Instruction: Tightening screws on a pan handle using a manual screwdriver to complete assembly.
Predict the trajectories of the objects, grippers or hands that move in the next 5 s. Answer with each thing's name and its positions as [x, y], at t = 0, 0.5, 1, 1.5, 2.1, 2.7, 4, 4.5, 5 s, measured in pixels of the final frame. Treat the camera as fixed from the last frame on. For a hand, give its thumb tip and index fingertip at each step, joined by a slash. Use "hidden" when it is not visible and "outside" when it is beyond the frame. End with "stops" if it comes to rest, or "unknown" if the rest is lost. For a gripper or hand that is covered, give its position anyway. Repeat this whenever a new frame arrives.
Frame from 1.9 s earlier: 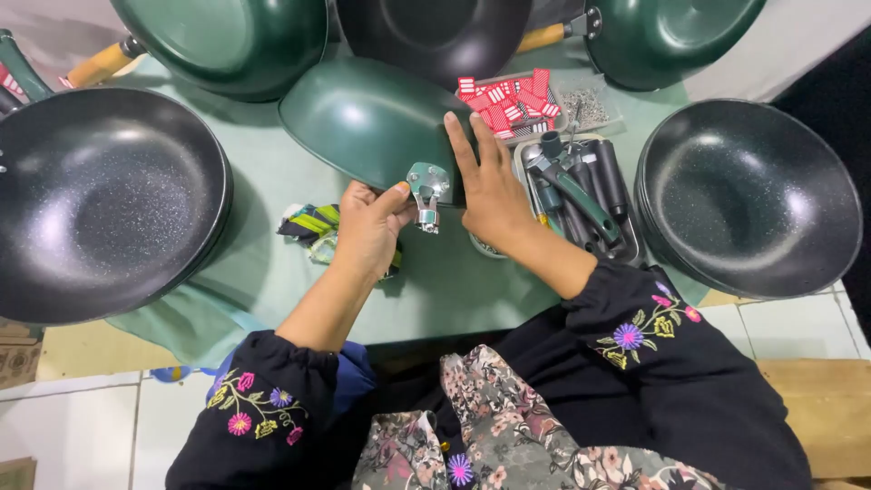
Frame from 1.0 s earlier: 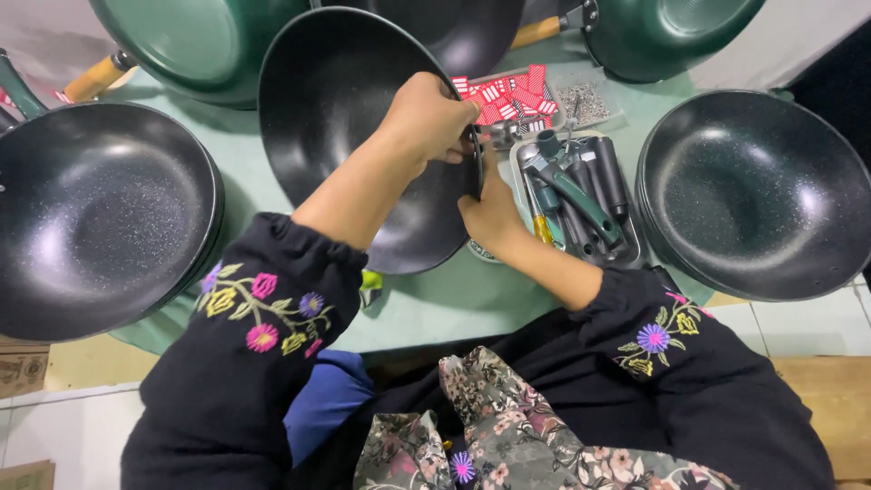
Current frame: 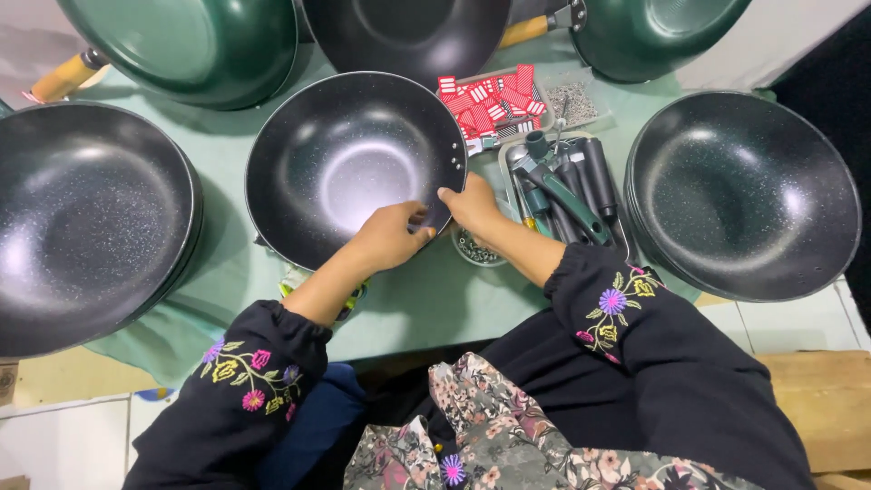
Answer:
yellow-handled screwdriver: [527, 218] [527, 218] [527, 218] [527, 218] [531, 230] [535, 201] [392, 173] stops
left hand: [431, 228]/[425, 212] [440, 242]/[430, 225] [443, 252]/[441, 220] [436, 231]/[436, 203] [428, 228]/[430, 204] [430, 226]/[432, 203] [388, 181]/[380, 179] stops
right hand: [435, 189]/[443, 185] [444, 200]/[450, 199] [531, 178]/[520, 179] [532, 238]/[532, 215] [527, 238]/[534, 222] [536, 211]/[541, 182] [468, 150]/[469, 152] [466, 157]/[471, 164] [467, 159]/[472, 167]

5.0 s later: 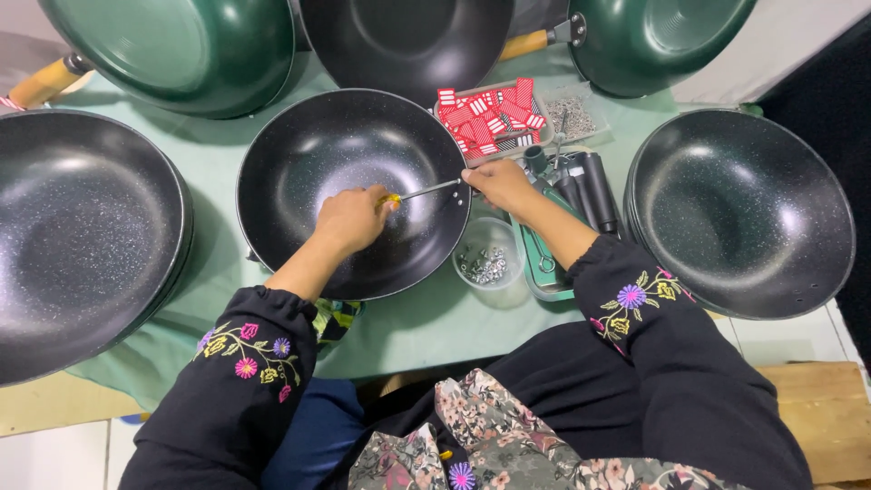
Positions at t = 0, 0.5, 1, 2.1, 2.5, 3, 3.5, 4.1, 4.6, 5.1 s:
left hand: [390, 203]/[383, 199] [386, 206]/[375, 189] [389, 201]/[370, 191] [388, 194]/[371, 181] [381, 204]/[369, 186] [382, 202]/[373, 184] [388, 196]/[371, 191] [387, 203]/[369, 191] [389, 204]/[372, 184] [383, 204]/[374, 185]

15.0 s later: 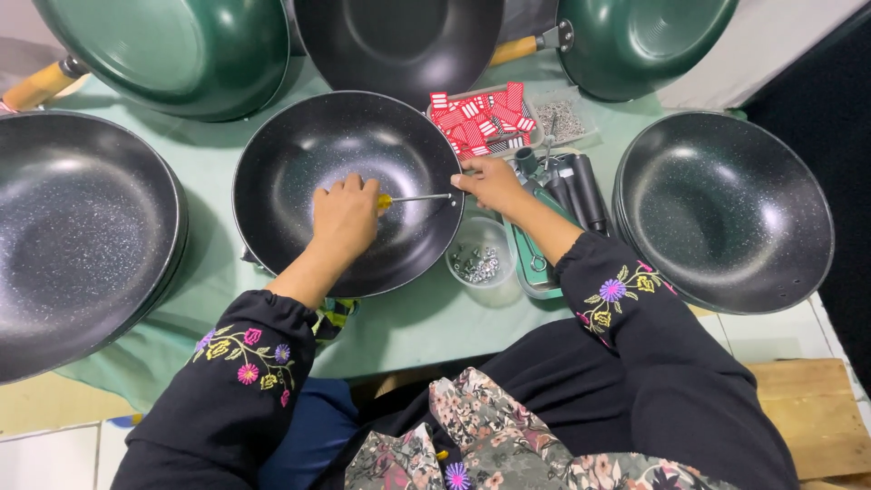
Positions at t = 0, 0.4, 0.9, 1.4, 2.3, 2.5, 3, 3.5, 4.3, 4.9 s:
right hand: [455, 178]/[459, 167] [455, 179]/[459, 168] [455, 179]/[458, 169] [455, 178]/[459, 168] [455, 178]/[458, 168] [456, 178]/[459, 167] [455, 179]/[460, 168] [454, 178]/[462, 163] [455, 184]/[473, 157] [455, 184]/[472, 153]

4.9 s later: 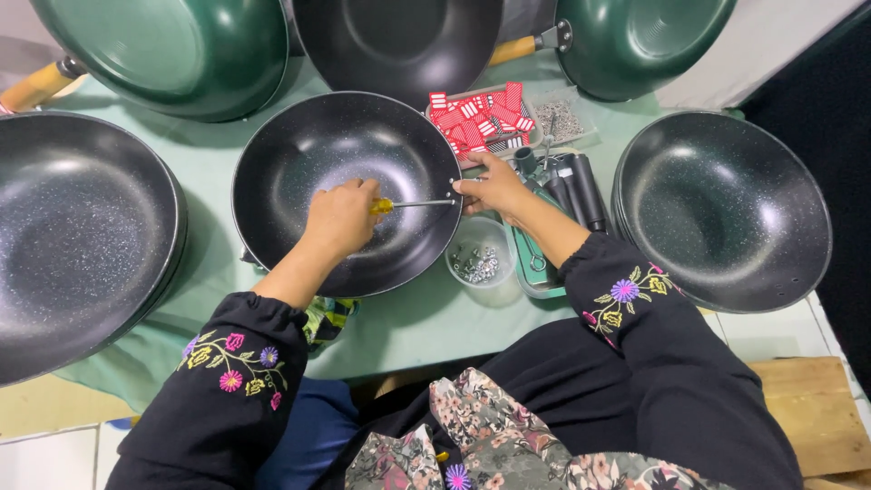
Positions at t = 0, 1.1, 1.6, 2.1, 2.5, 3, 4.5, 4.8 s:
yellow-handled screwdriver: [386, 204] [389, 199] [390, 201] [388, 201] [389, 200] [393, 199] [454, 204] [495, 204]
left hand: [375, 220]/[371, 198] [377, 212]/[373, 190] [379, 212]/[374, 191] [381, 217]/[371, 195] [388, 214]/[374, 193] [385, 207]/[378, 194] [459, 227]/[442, 208] [483, 240]/[467, 214]
right hand: [454, 185]/[471, 153] [452, 184]/[470, 154] [453, 183]/[472, 153] [453, 182]/[472, 153] [454, 183]/[471, 153] [455, 182]/[472, 152] [450, 195]/[447, 172] [487, 171]/[486, 179]

